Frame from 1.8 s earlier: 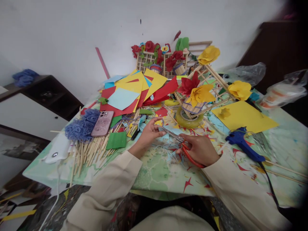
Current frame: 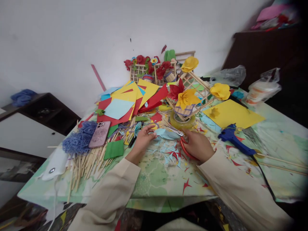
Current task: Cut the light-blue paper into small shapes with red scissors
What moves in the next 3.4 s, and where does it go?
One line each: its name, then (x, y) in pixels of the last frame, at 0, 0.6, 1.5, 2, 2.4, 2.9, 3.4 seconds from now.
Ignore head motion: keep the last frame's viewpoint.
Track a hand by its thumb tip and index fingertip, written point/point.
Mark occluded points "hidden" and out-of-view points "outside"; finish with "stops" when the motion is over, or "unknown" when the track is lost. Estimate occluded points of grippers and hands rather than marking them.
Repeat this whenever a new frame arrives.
red-handled scissors: (183, 137) (184, 133) (190, 149) (189, 148) (188, 147) stops
thin craft wire: (154, 131) (152, 131) (152, 132) (164, 133) (166, 136) (157, 120) (147, 133)
left hand: (158, 133)/(155, 126) (156, 129)/(156, 126) (153, 129)/(153, 132) (165, 137)/(166, 133) (165, 140)/(169, 136) (137, 124)/(137, 120) (148, 131)/(148, 130)
right hand: (179, 141)/(182, 131) (185, 137)/(185, 125) (197, 150)/(187, 143) (165, 135)/(161, 134) (165, 135)/(167, 137) (174, 121)/(175, 123) (190, 142)/(187, 145)

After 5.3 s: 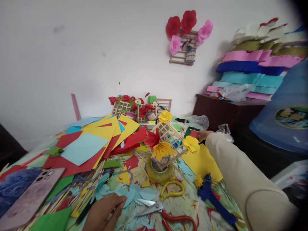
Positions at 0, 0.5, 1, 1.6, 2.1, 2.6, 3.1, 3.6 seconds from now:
black smartphone: hidden hidden (207, 129) outside (140, 204) (143, 202) (141, 200) (141, 203)
thin craft wire: (116, 208) (114, 215) (117, 221) hidden hidden hidden hidden hidden
left hand: (122, 208)/(125, 200) (123, 209)/(128, 203) (125, 213)/(131, 210) (151, 213)/(184, 221) (127, 197)/(154, 195) (129, 197)/(154, 198) (128, 194)/(149, 196) (128, 195)/(151, 200)

